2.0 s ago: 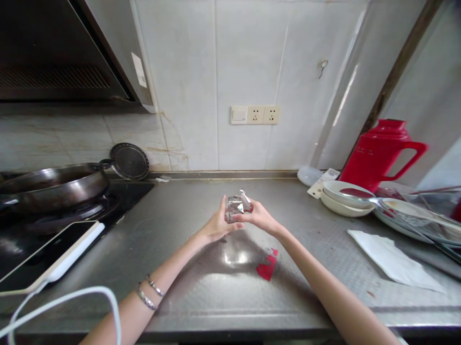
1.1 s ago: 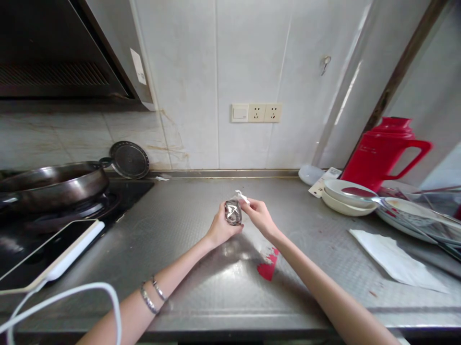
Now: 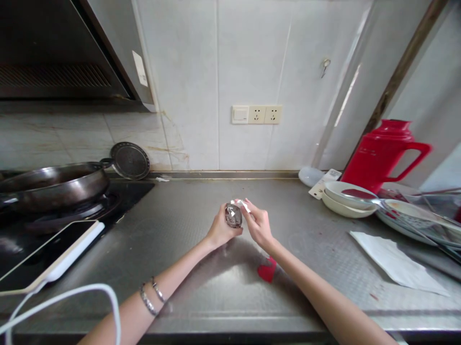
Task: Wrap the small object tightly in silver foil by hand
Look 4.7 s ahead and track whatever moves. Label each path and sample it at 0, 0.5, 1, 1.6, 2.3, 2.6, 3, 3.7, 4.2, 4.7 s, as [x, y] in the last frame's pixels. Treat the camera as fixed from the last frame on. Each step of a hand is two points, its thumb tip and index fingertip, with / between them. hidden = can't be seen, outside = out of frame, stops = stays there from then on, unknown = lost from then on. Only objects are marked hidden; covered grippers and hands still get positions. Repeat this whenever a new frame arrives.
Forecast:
small crumpled white tissue: [243, 204] [245, 205] [243, 208] [244, 205] [241, 208] [232, 215] [244, 204] [238, 212] stops
right hand: [242, 208]/[233, 205] [243, 207]/[233, 208] [242, 212]/[231, 210] [243, 210]/[233, 206] [243, 212]/[233, 205] [239, 219]/[228, 209] [243, 208]/[233, 201] [242, 216]/[231, 208] stops

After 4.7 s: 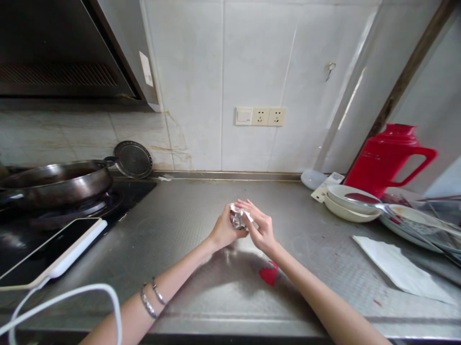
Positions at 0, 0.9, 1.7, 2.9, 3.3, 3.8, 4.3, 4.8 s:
small crumpled white tissue: [241, 212] [243, 212] [247, 204] [253, 199] [251, 201] [243, 202] stops
right hand: [245, 217]/[234, 210] [246, 219]/[235, 208] [249, 212]/[239, 202] [251, 199]/[255, 203] [252, 201]/[254, 203] [248, 206]/[238, 204] [235, 230]/[234, 201] [237, 220]/[233, 206]

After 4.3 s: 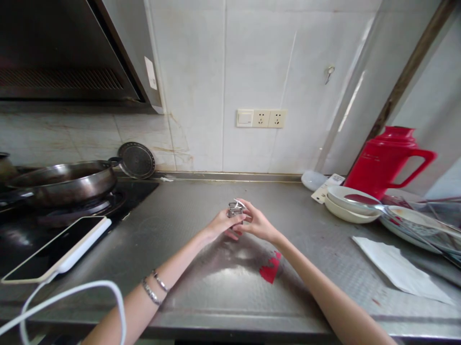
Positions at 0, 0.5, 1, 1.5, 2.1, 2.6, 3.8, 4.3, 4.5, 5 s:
small clear glass cup: [236, 211] [237, 213] [238, 215] [238, 214] [238, 216] stops
small crumpled white tissue: [240, 203] [242, 202] [246, 203] [243, 204] [250, 204] [249, 205] [243, 208] [243, 209] [238, 212] [238, 212]
left hand: [245, 216]/[245, 212] [247, 231]/[236, 198] [251, 229]/[240, 207] [250, 225]/[240, 209] [250, 227]/[241, 212] [252, 226]/[243, 210] [252, 231]/[245, 210] [250, 233]/[245, 207] [250, 230]/[246, 208] [249, 230]/[244, 212]
right hand: [236, 229]/[235, 201] [238, 219]/[234, 205] [244, 206]/[238, 204] [246, 208]/[238, 203] [249, 206]/[242, 211] [248, 209]/[240, 209] [250, 215]/[238, 207] [253, 214]/[239, 206] [248, 220]/[235, 212] [247, 219]/[235, 211]

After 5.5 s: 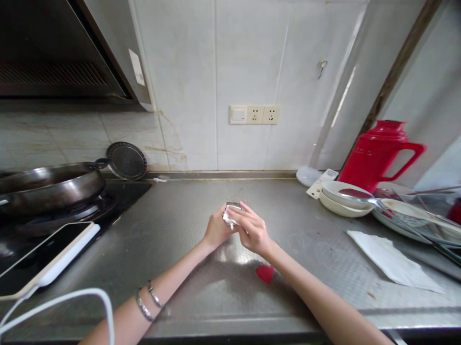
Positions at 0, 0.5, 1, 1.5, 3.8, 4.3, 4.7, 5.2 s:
small clear glass cup: [232, 213] [232, 213] [230, 209] [229, 210] [230, 205] [225, 205] [221, 206] [223, 210]
small crumpled white tissue: [229, 218] [230, 215] [229, 217] [233, 216] [216, 216] [220, 220] [225, 217] [230, 209]
left hand: [241, 224]/[236, 215] [241, 225]/[239, 216] [241, 221]/[237, 213] [241, 220]/[237, 215] [224, 200]/[235, 200] unknown
right hand: [241, 223]/[227, 214] [243, 221]/[230, 212] [243, 222]/[229, 214] [243, 221]/[230, 214] [226, 220]/[213, 214] [230, 228]/[218, 222] [237, 222]/[223, 216] [241, 215]/[227, 208]

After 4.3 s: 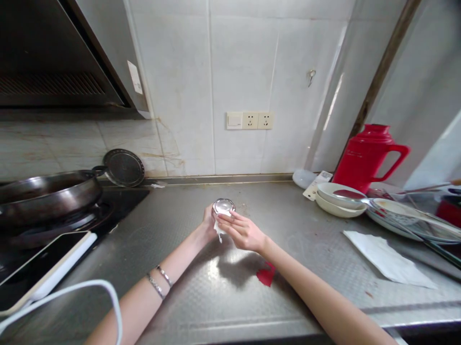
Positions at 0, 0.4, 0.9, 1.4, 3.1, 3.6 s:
small clear glass cup: [224, 209] [220, 210] [222, 214] [228, 219] [223, 212] [227, 216]
small crumpled white tissue: [220, 224] [225, 221] [229, 213] [238, 205] [229, 215] [234, 206]
right hand: [229, 231]/[218, 227] [237, 225]/[222, 220] [240, 219]/[227, 212] [242, 206]/[236, 213] [240, 220]/[226, 213] [239, 209]/[231, 206]

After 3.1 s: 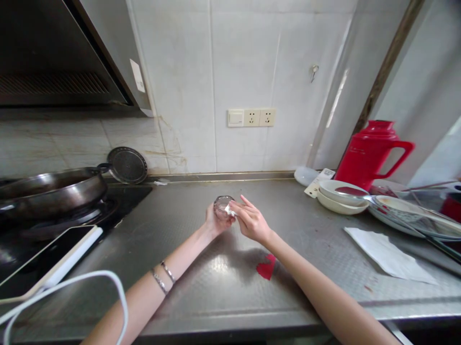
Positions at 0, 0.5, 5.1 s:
small crumpled white tissue: [230, 210] [235, 202] [240, 199]
left hand: [223, 202]/[230, 202] [223, 201]/[238, 208] [220, 194]/[231, 207]
right hand: [241, 215]/[227, 208] [240, 205]/[232, 202] [243, 201]/[237, 206]

